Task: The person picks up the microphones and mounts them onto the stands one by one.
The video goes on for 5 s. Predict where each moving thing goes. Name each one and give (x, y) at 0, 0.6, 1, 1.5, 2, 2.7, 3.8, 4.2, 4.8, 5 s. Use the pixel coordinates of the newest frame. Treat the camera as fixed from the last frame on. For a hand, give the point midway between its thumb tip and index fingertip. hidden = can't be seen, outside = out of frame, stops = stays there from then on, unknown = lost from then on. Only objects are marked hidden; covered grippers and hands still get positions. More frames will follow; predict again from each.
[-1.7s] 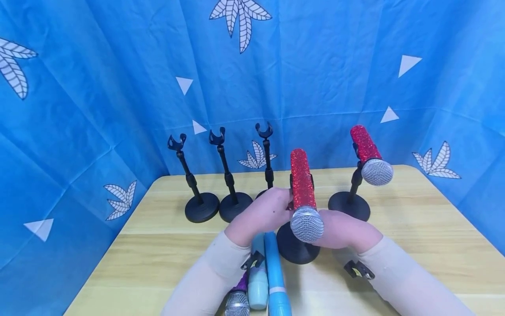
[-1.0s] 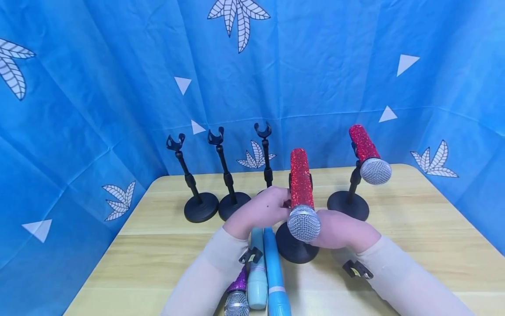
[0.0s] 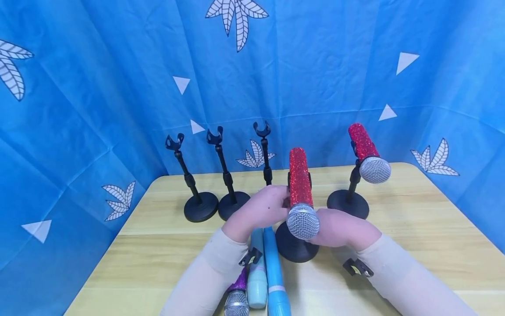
red glitter microphone: (301, 193) (301, 193) (301, 194) (301, 192) (307, 180) (316, 158) (316, 153) stops
black microphone stand: (297, 241) (297, 241) (297, 242) (297, 241) (302, 226) (310, 195) (310, 188) stops
bright blue microphone: (275, 276) (275, 276) (275, 276) (275, 276) (275, 276) (275, 276) (275, 276) (329, 269) (313, 275) (307, 275)
left hand: (297, 205) (293, 206) (283, 238) (288, 264) (291, 252) (302, 229) (267, 193) (257, 164) (266, 156) (266, 158)
right hand: (305, 237) (307, 242) (310, 248) (308, 260) (309, 250) (312, 222) (303, 224) (306, 238) (302, 247) (298, 253)

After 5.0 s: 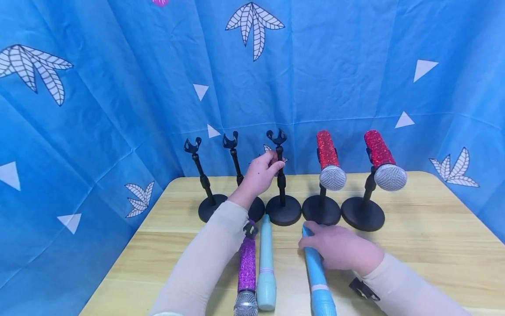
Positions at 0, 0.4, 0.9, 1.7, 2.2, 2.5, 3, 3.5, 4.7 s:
bright blue microphone: (317, 276) (305, 276) (282, 235) (268, 182) (278, 159) (275, 153) (270, 155) (264, 148) (257, 178)
black microphone stand: (282, 181) (281, 186) (283, 196) (282, 207) (281, 212) stops
left hand: (279, 163) (281, 169) (284, 180) (283, 191) (282, 197) stops
right hand: (309, 257) (305, 251) (297, 232) (300, 183) (290, 149) (283, 144) (274, 147) (264, 157) (263, 164)

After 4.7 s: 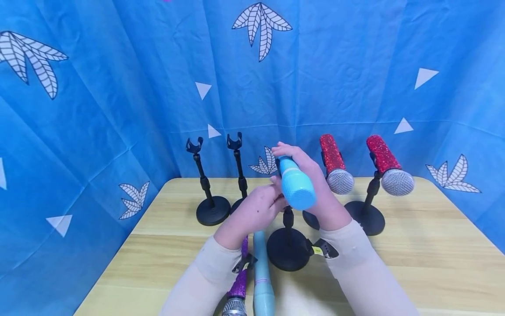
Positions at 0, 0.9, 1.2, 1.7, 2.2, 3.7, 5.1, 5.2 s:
left hand: (287, 200) (288, 199) (289, 200) (287, 202) (288, 204) (289, 213) stops
right hand: (270, 166) (270, 168) (272, 167) (287, 186) (290, 242) (293, 254) stops

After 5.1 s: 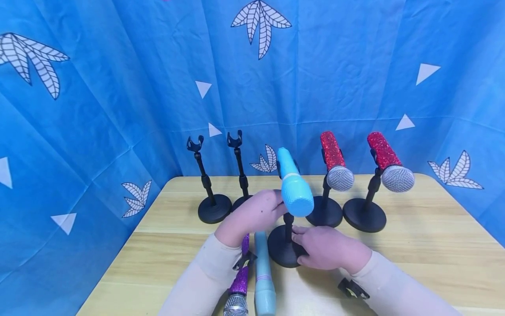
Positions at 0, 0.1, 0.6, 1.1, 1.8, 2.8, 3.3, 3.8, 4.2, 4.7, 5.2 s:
bright blue microphone: (294, 182) (292, 183) (290, 188) (291, 194) (290, 199) stops
black microphone stand: (288, 222) (288, 223) (288, 228) (288, 234) (288, 238) stops
left hand: (289, 207) (289, 207) (286, 208) (286, 208) (283, 212) (285, 217) (283, 213) (281, 216) stops

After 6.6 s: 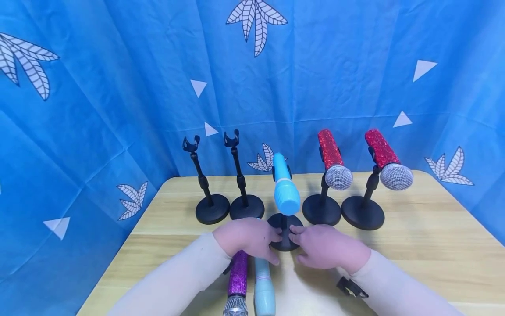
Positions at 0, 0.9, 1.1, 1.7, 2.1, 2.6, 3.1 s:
bright blue microphone: (285, 184) (283, 167) stops
black microphone stand: (285, 223) (285, 201) stops
pale teal microphone: (263, 274) (263, 274) (263, 274) (263, 274) (263, 274) (273, 267) (271, 265)
left hand: (279, 251) (279, 229) (279, 229) (268, 209) (239, 187) (234, 163) (239, 163)
right hand: (291, 250) (291, 229) (292, 228) (289, 230) (275, 240) (273, 253) (270, 266)

